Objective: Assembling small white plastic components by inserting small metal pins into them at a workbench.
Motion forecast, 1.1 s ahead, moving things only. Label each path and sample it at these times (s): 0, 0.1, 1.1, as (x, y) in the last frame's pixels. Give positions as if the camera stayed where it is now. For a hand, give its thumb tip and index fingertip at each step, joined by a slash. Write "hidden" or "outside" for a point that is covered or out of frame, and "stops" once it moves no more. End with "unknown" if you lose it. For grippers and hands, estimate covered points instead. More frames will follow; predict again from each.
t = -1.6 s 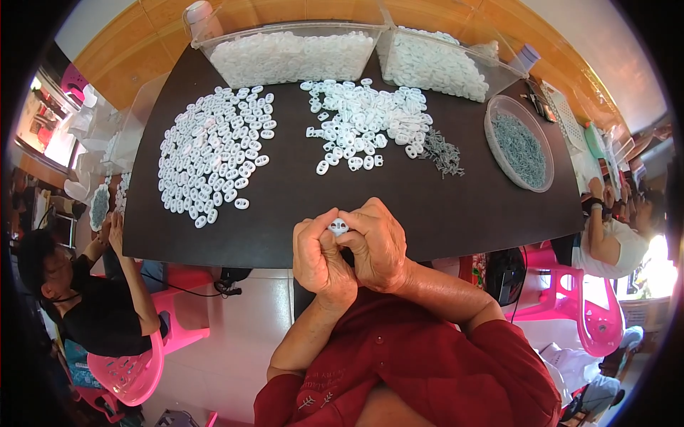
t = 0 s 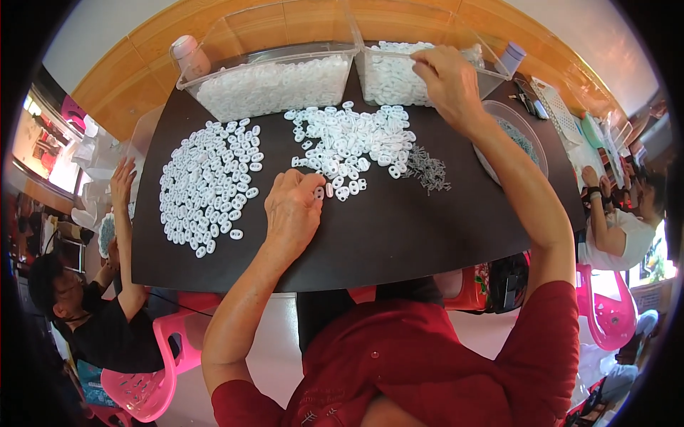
right hand: (419, 64)/(419, 58) (420, 78)/(419, 71) (395, 187)/(392, 180)

